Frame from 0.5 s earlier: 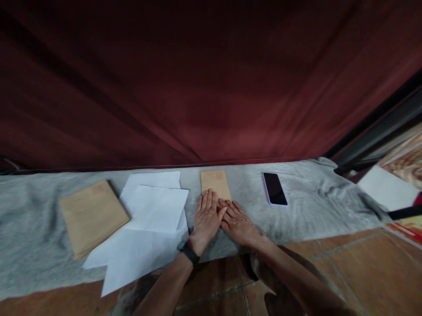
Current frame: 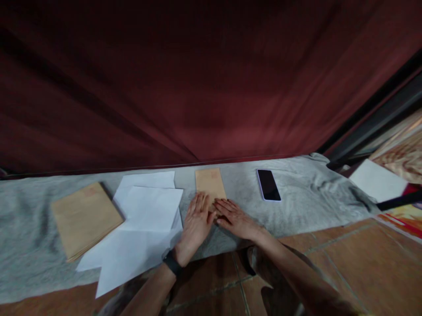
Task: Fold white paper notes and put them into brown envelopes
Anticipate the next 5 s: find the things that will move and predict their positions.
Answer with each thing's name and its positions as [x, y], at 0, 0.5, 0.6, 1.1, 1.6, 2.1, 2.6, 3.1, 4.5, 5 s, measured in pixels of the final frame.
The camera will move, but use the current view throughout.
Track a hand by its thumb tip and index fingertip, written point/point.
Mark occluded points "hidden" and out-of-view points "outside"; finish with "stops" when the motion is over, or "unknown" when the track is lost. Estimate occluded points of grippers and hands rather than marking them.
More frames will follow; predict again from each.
left hand: [213, 213]/[208, 197] [206, 218]/[208, 214] [205, 218]/[208, 213] [214, 233]/[218, 220] [208, 238]/[210, 217] [212, 238]/[205, 220] [205, 237]/[210, 220] [201, 233]/[205, 219] [216, 217]/[214, 220] [212, 213]/[212, 216]
right hand: [218, 223]/[213, 207] [225, 214]/[222, 216] [225, 214]/[222, 215] [219, 218]/[213, 213] [213, 240]/[211, 216] [223, 236]/[224, 213] [208, 240]/[208, 220] [217, 231]/[221, 215] [218, 214]/[214, 216] [217, 223]/[212, 213]

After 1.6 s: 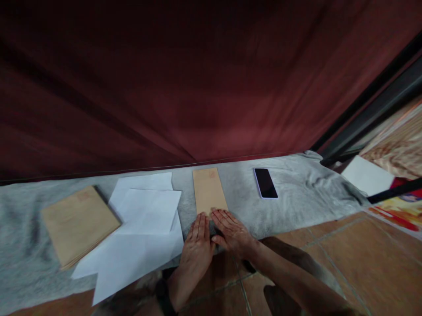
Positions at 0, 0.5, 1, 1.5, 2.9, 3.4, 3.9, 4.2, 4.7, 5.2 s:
brown envelope: [210, 193] [207, 197] [202, 201] [198, 202] [208, 201] [210, 193] [212, 194] [214, 192] [232, 177] [237, 185]
left hand: [207, 238]/[209, 217] [211, 238]/[204, 220] [205, 238]/[209, 220] [201, 234]/[204, 219] [215, 217]/[214, 221] [211, 213]/[211, 216] [210, 212]/[207, 215] [210, 209]/[208, 210] [219, 207]/[216, 205] [218, 211]/[217, 210]
right hand: [213, 240]/[211, 216] [223, 236]/[223, 213] [208, 240]/[207, 220] [217, 231]/[220, 215] [218, 214]/[214, 216] [216, 223]/[211, 214] [222, 232]/[223, 213] [235, 212]/[234, 207] [242, 198]/[244, 197] [250, 198]/[253, 198]

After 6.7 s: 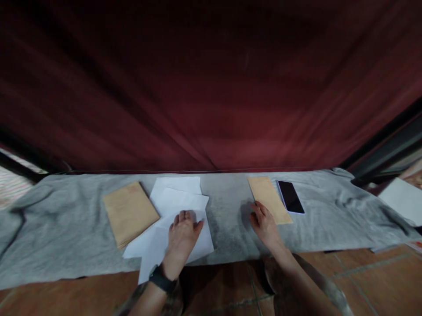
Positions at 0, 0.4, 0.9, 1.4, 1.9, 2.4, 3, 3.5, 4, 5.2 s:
white paper sheet: [181, 209] [204, 190] [223, 196] [220, 186] [221, 237] [221, 228] [216, 205] [220, 214] [217, 208] [218, 204]
left hand: [198, 222]/[191, 216] [201, 218]/[205, 215] [217, 220]/[218, 223] [204, 207]/[202, 207] [204, 204]/[206, 204] [211, 216]/[212, 214] [206, 207]/[206, 206] [221, 257]/[226, 222] [202, 229]/[203, 229] [200, 216]/[208, 202]
right hand: [253, 216]/[249, 206] [238, 213]/[235, 209] [238, 206]/[237, 205] [256, 198]/[253, 195] [261, 201]/[256, 197] [253, 192]/[249, 188] [245, 222]/[232, 207] [250, 232]/[236, 226] [242, 215]/[241, 218] [241, 206]/[242, 211]

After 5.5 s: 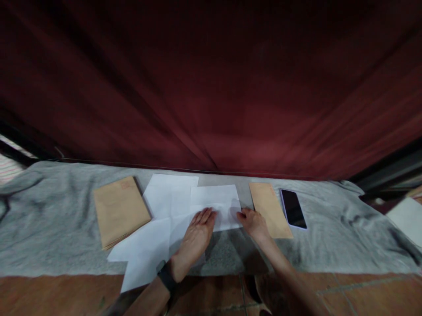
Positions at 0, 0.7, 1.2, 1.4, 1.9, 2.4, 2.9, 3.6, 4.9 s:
left hand: [208, 226]/[217, 216] [215, 218]/[216, 209] [215, 213]/[215, 205] [216, 210]/[215, 203] [216, 211]/[213, 205] [215, 211]/[213, 203] [217, 213]/[213, 201] [226, 223]/[226, 208] [217, 226]/[215, 209]
right hand: [239, 214]/[241, 218] [237, 208]/[241, 210] [237, 204]/[240, 207] [237, 202]/[240, 206] [236, 199]/[241, 202] [236, 198]/[241, 201] [236, 197]/[241, 199] [237, 196]/[242, 199] [218, 208]/[218, 196]

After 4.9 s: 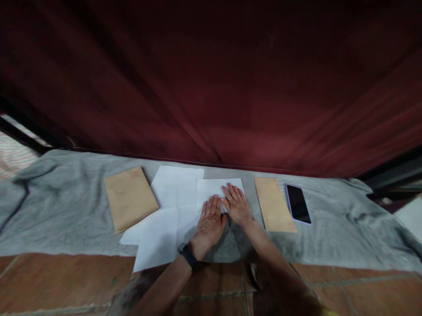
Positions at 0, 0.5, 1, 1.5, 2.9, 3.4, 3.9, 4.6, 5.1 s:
white paper sheet: [221, 196] [220, 195] [219, 194] [220, 195] [228, 202] stops
left hand: [222, 216]/[220, 201] [208, 212]/[200, 198] [232, 196]/[225, 184] [211, 199]/[204, 188] [226, 212]/[224, 200] [223, 211]/[225, 199] [216, 209]/[213, 194] [230, 199]/[225, 186] [224, 201]/[217, 188]
right hand: [223, 200]/[223, 188] [235, 200]/[239, 188] [235, 200]/[239, 188] [236, 199]/[239, 188] [251, 199]/[251, 194] [226, 201]/[225, 190] [231, 201]/[233, 189] stops

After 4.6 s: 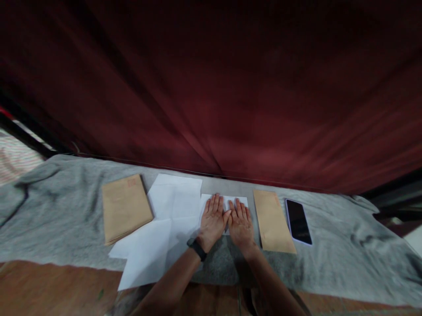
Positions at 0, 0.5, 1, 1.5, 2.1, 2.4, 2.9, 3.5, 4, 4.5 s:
left hand: [227, 212]/[222, 198] [221, 215]/[214, 200] [231, 245]/[228, 222] [231, 257]/[226, 228] [230, 253]/[224, 227] [228, 251]/[225, 226] [227, 249]/[226, 225] [226, 220]/[227, 204] [220, 210]/[217, 194] [219, 224]/[221, 209]
right hand: [231, 215]/[230, 203] [230, 216]/[229, 204] [230, 217]/[231, 204] [238, 216]/[240, 203] [220, 222]/[219, 207] [229, 214]/[230, 201] [225, 213]/[225, 200] [228, 215]/[229, 202] stops

